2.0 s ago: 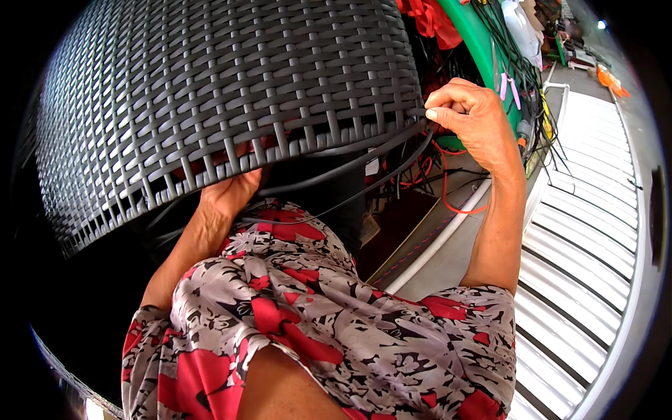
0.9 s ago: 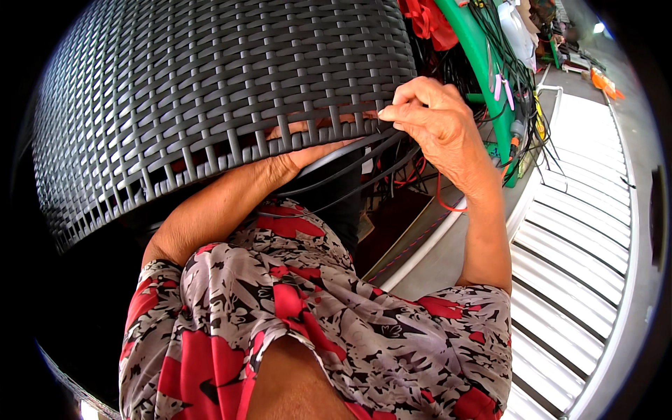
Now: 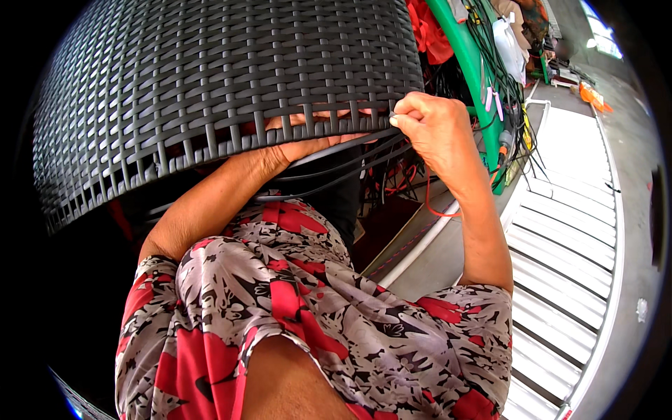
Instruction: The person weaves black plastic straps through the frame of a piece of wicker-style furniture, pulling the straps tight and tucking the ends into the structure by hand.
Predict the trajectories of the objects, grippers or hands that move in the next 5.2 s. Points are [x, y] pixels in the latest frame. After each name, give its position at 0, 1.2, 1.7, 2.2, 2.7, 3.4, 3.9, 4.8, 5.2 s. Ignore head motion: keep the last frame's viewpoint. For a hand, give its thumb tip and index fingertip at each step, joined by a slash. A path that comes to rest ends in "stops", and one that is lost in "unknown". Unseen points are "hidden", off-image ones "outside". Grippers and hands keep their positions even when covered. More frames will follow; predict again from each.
black plastic weaving strap: [388, 112] [364, 108] [352, 111] [340, 108] [330, 107] [336, 99] [307, 108] [299, 106] [263, 110]
right hand: [398, 117]/[405, 118] [366, 105]/[368, 100] [360, 110]/[368, 104] [356, 110]/[346, 100] [334, 104]/[346, 102] [333, 105]/[328, 93] [317, 108]/[312, 100] [304, 112]/[316, 108] [258, 108]/[271, 97]

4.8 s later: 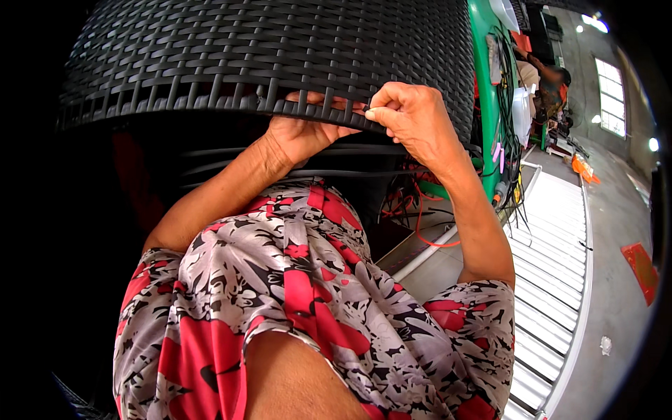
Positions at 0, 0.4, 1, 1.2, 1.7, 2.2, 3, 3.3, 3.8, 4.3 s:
black plastic weaving strap: [366, 108] [335, 99] [359, 97] [342, 104] [330, 80] [334, 94] [302, 89] [292, 85] [244, 86] [247, 88]
left hand: [319, 84]/[338, 89] [317, 79]/[335, 82] [305, 78]/[326, 83] [311, 82]/[326, 81] [283, 72]/[313, 72] [278, 75]/[305, 79] [264, 77]/[291, 75] [248, 73]/[273, 69] [223, 85]/[246, 77] [210, 91]/[229, 71]
right hand: [373, 114]/[382, 115] [339, 95]/[350, 90] [366, 95]/[364, 93] [354, 104]/[352, 98] [329, 76]/[331, 70] [338, 100]/[341, 95] [311, 93]/[306, 82] [290, 89]/[294, 89] [247, 76]/[259, 75] [253, 90]/[250, 82]

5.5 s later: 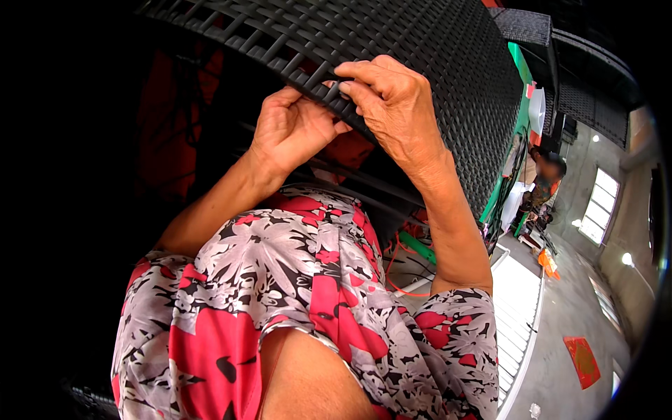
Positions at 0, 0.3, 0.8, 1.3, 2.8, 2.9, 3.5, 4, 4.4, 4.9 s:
black plastic weaving strap: [338, 83] [349, 93] [342, 88] [329, 80] [284, 57] [291, 63] [246, 76] [223, 71] [239, 75] [319, 53]
left hand: [303, 78]/[328, 65] [307, 77]/[329, 64] [304, 75]/[330, 65] [299, 68]/[330, 59] [255, 54]/[284, 43] [249, 53]/[285, 42] [240, 60]/[252, 38] [213, 57]/[227, 43] [232, 63]/[243, 49] [243, 51]/[285, 36]
right hand: [347, 88]/[348, 77] [356, 96]/[359, 86] [347, 91]/[352, 80] [343, 79]/[336, 74] [315, 46]/[316, 42] [340, 32]/[337, 30] [464, 143]/[468, 133] [424, 163]/[451, 139] [436, 164]/[453, 144] [326, 51]/[322, 43]

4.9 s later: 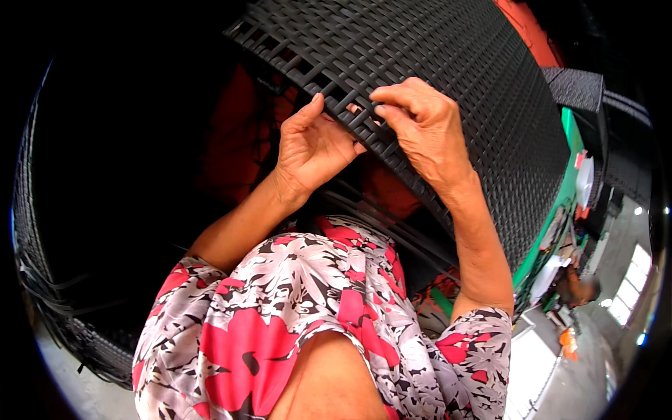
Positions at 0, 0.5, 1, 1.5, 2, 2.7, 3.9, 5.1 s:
black plastic weaving strap: [374, 106] [358, 115] [341, 76] [366, 100] [349, 97] [348, 99] [314, 67] [292, 15]
left hand: [312, 93]/[348, 83] [328, 103]/[354, 99] [351, 113]/[363, 106] [324, 104]/[346, 91] [309, 88]/[336, 82] [293, 78]/[336, 63] [290, 74]/[305, 66] [269, 61]/[292, 43]
right hand: [380, 107]/[377, 99] [372, 114]/[373, 110] [345, 82]/[344, 70] [372, 105]/[375, 93] [354, 96]/[361, 92] [355, 102]/[361, 97] [321, 59]/[329, 65] [281, 7]/[285, 9]

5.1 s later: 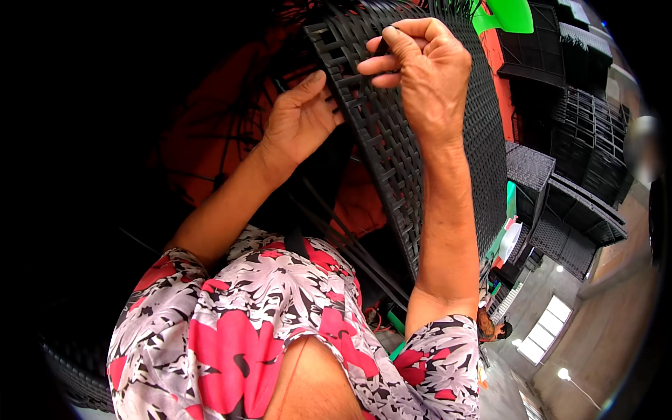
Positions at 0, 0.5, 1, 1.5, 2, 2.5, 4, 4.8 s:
black plastic weaving strap: [380, 49] [343, 77] [342, 70] [341, 59] [350, 38] [335, 38] [330, 41] [338, 39]
left hand: [319, 70]/[345, 64] [319, 67]/[342, 71] [321, 66]/[336, 61] [328, 78]/[342, 54] [329, 58]/[341, 48] [324, 56]/[320, 51] [315, 42]/[325, 35] [322, 39]/[324, 32]
right hand: [379, 37]/[376, 40] [344, 75]/[351, 79] [351, 68]/[350, 67] [347, 63]/[344, 48] [352, 15]/[351, 19] [338, 34]/[342, 34] [340, 46]/[341, 46] [346, 40]/[349, 38]

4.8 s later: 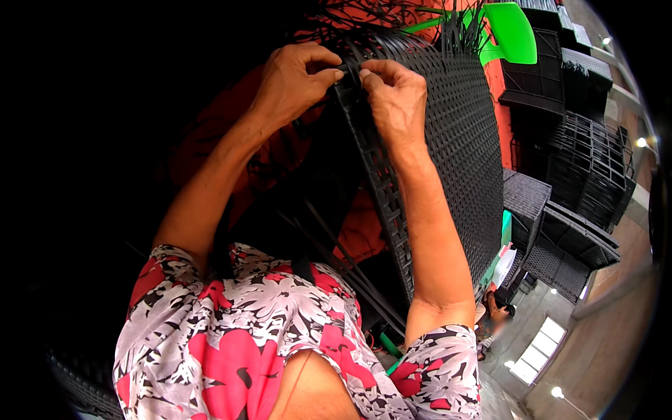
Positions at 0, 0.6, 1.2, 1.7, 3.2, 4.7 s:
black plastic weaving strap: [352, 71] [353, 65] [355, 63] [351, 64] [296, 36] [204, 9]
left hand: [336, 70]/[339, 63] [337, 67]/[344, 61] [344, 63]/[356, 45] [344, 63]/[352, 48] [266, 4]/[268, 1] outside
right hand: [360, 73]/[362, 70] [357, 72]/[361, 71] [372, 75]/[370, 65] [366, 85]/[364, 79] [406, 261]/[442, 246] [414, 308]/[416, 311]

